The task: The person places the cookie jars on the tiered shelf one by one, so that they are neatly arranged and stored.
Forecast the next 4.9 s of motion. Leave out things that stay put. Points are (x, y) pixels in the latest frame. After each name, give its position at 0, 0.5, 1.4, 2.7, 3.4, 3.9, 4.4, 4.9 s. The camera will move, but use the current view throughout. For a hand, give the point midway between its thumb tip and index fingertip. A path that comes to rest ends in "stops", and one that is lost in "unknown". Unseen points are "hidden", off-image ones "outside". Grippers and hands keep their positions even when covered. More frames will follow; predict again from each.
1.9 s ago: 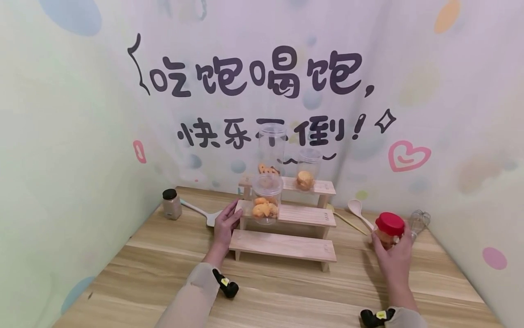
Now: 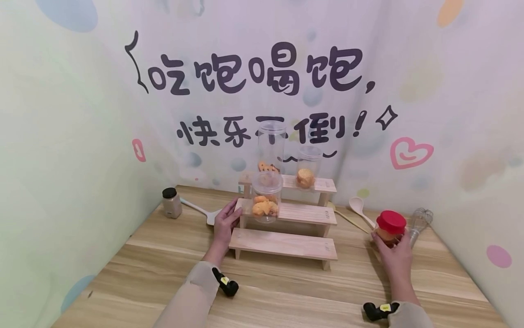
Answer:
cookie jar with red lid: (390, 229) (386, 227) (387, 226) (342, 206) (330, 204) (320, 201) (312, 198) (311, 197)
right hand: (385, 229) (381, 228) (382, 227) (335, 211) (323, 214) (313, 215) (306, 210) (305, 209)

